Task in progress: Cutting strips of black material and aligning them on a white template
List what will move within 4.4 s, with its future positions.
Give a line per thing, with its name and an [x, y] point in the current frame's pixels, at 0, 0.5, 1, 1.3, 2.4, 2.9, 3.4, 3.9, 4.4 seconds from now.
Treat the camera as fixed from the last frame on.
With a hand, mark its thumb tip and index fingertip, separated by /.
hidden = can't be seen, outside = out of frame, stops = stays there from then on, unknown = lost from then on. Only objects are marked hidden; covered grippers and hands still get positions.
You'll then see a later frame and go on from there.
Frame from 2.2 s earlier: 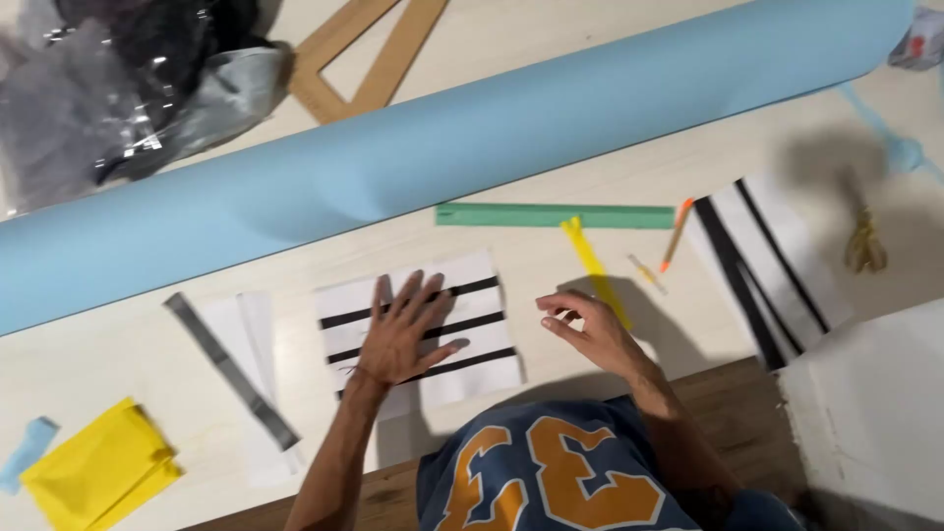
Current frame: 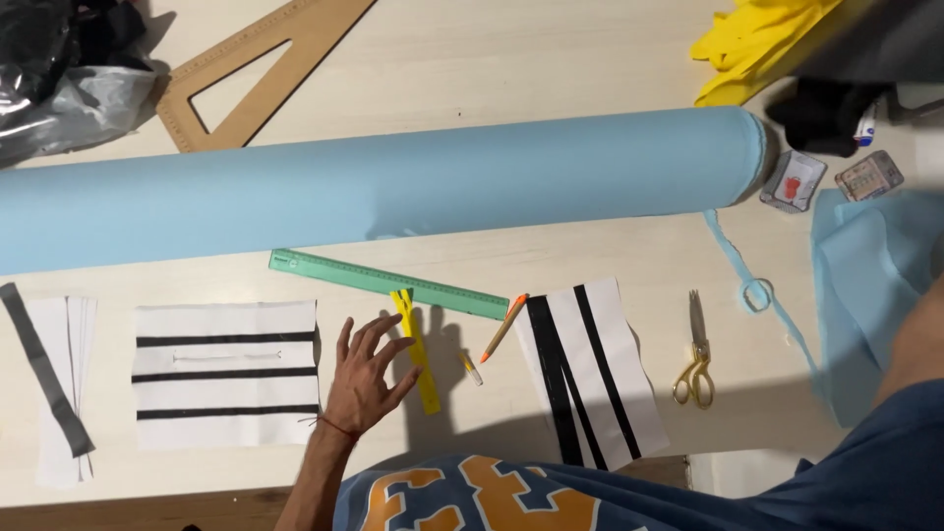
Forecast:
wide black strip: hidden hidden hidden hidden hidden hidden [759, 193] [561, 312] [388, 448]
large black sheet: hidden hidden [911, 65] [816, 81] [782, 52] [782, 52] [782, 52] [782, 52] hidden
left hand: [421, 365]/[413, 342] [420, 360]/[413, 333] [438, 357]/[433, 331] [444, 348]/[438, 326] [450, 304]/[444, 295] [456, 309]/[453, 298] [479, 362]/[467, 313] [410, 419]/[412, 408] [388, 507]/[394, 479]

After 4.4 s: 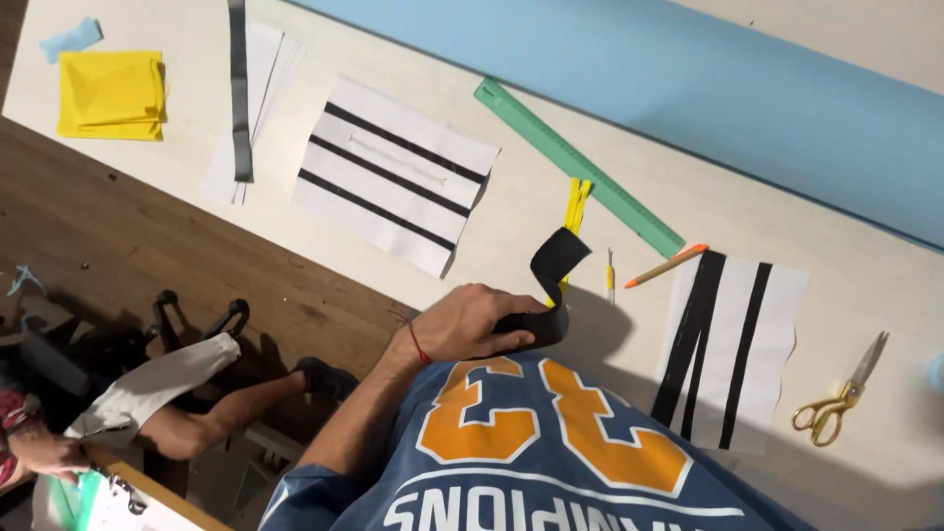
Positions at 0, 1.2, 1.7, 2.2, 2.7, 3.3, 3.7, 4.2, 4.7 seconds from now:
wide black strip: [553, 288] [466, 260] [463, 249] [459, 247] [457, 257] [434, 279] [430, 286] [430, 293] [445, 304]
left hand: [534, 335]/[541, 318] [407, 300]/[425, 299] [412, 285]/[427, 289] [407, 280]/[423, 283] [370, 264]/[379, 231] [335, 264]/[338, 249] [334, 250]/[349, 221] [327, 252]/[317, 250] [346, 273]/[340, 247]
right hand: [885, 308]/[816, 200] [504, 181]/[499, 190] [512, 167]/[500, 167] [505, 165]/[491, 163] [509, 169]/[486, 167] [523, 277]/[526, 268] [509, 320]/[525, 309] [526, 335]/[556, 334] [534, 342]/[556, 346]

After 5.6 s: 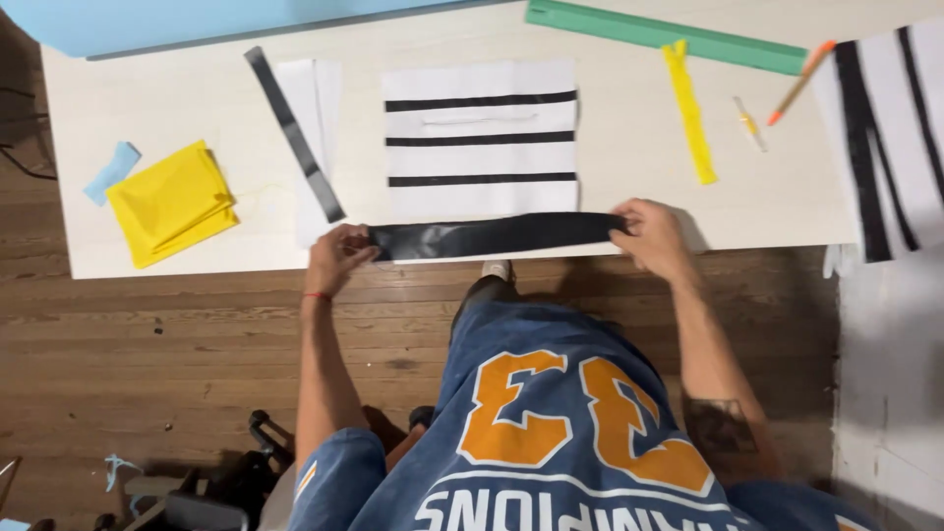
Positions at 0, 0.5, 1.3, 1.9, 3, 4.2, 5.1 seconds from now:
wide black strip: [496, 236] [497, 202] [499, 198] [495, 196] [493, 178] [628, 86] [627, 114]
left hand: [379, 254]/[370, 236] [373, 205]/[367, 214] [386, 208]/[376, 207] [380, 190]/[373, 197] [372, 188]/[369, 184] [647, 237]/[648, 217] [641, 249]/[640, 265]
right hand: [612, 236]/[612, 215] [619, 201]/[626, 195] [614, 192]/[626, 191] [616, 171]/[620, 176] [620, 175]/[623, 166] [876, 12]/outside outside

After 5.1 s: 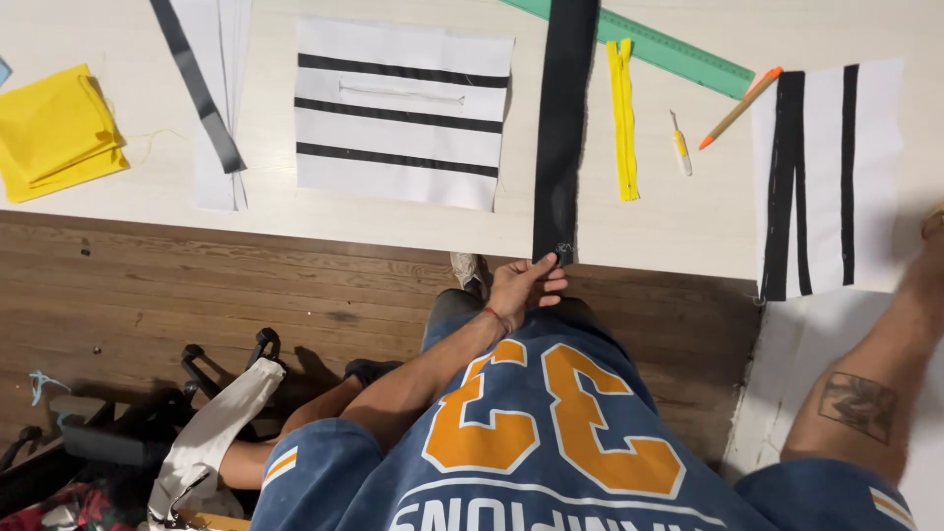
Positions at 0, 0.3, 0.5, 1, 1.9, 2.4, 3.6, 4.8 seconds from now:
wide black strip: [562, 111] [562, 110] [561, 104] [561, 114] [565, 123] [565, 123] [574, 142] [579, 150]
gold-handled scissors: [934, 224] [912, 242] [893, 256] [583, 322] [571, 298] [572, 299] [574, 293] [573, 278]
left hand: [556, 255]/[555, 270] [561, 260]/[558, 268] [560, 252]/[560, 260] [565, 250]/[562, 262] [564, 265]/[562, 274] [564, 263]/[563, 273] [564, 281]/[557, 291] [554, 301]/[548, 309]
right hand: [939, 205]/[927, 214] outside/[937, 224] [886, 251]/[893, 231] [574, 354]/[563, 349] [564, 322]/[560, 344] [564, 327]/[560, 349] [564, 322]/[560, 341] [564, 305]/[560, 322]

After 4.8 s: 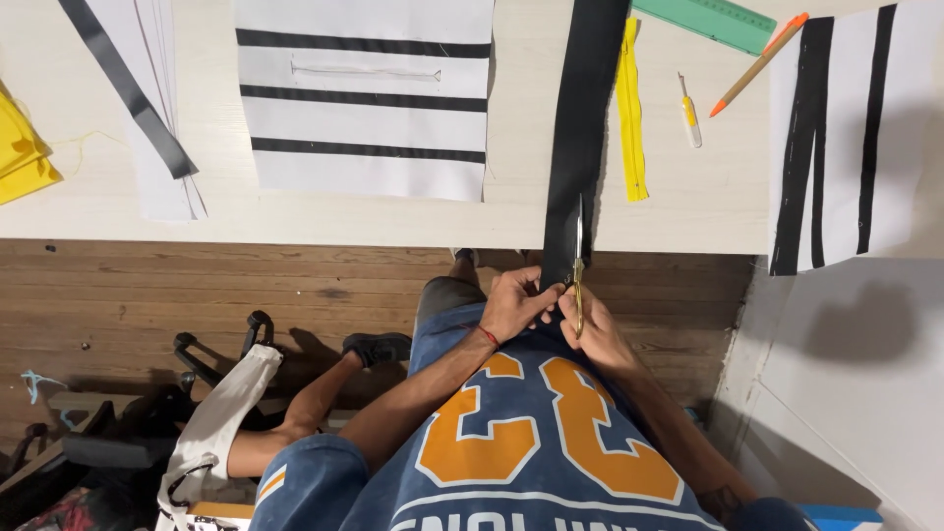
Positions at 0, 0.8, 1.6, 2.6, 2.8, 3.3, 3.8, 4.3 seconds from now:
wide black strip: [581, 125] [580, 134] [581, 130] [576, 139] [579, 141] [578, 146] [563, 175] [553, 191]
gold-handled scissors: [578, 268] [585, 245] [587, 231] [586, 191] [590, 179] [591, 165] [586, 198] [575, 215]
left hand: [558, 292]/[552, 301] [559, 292]/[550, 301] [569, 290]/[590, 239] [558, 311]/[585, 249] [560, 315]/[583, 253] [560, 320]/[584, 259] [567, 314]/[577, 263] [557, 311]/[576, 243]
right hand: [569, 293]/[565, 310] [574, 265]/[571, 286] [581, 252]/[558, 270] [571, 213]/[560, 234] [579, 202]/[563, 222] [577, 188]/[561, 208] [572, 203]/[595, 266] [570, 232]/[536, 260]

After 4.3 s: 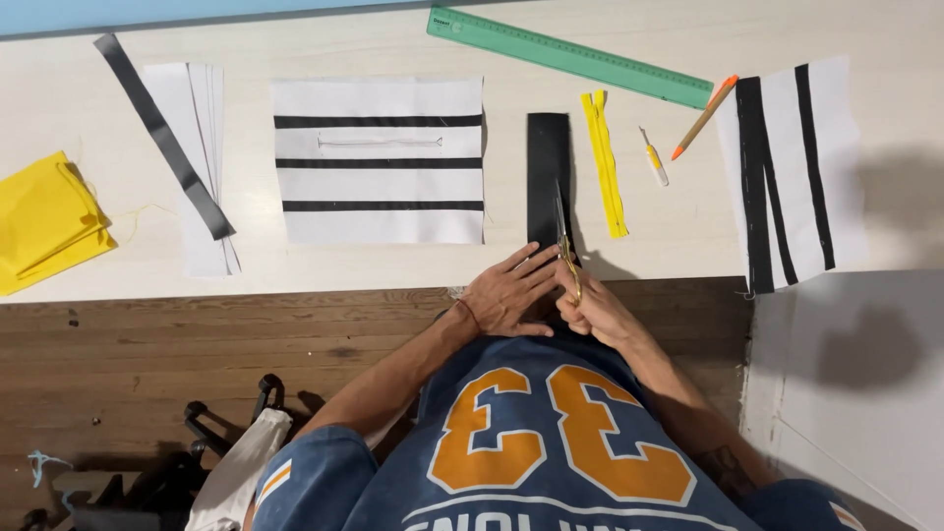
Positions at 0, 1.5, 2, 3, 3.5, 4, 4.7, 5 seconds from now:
wide black strip: [544, 229] [541, 216] [534, 209] [534, 188] [604, 185] [689, 293] [601, 321] [455, 280]
gold-handled scissors: [565, 246] [555, 156] [603, 228] [573, 243] hidden hidden [634, 230] [551, 208]
thin black offcut: hidden [561, 232] [561, 232] [714, 274] outside outside hidden hidden
left hand: [557, 337]/[569, 273] [557, 335]/[576, 267] [565, 302]/[574, 259] [543, 184]/[537, 167] [622, 210]/[591, 203] [683, 309]/[669, 304] [609, 355]/[582, 340] [387, 316]/[377, 294]
right hand: [562, 261]/[535, 290] [546, 169]/[547, 201] [569, 248]/[596, 218] [583, 223]/[587, 210] unknown

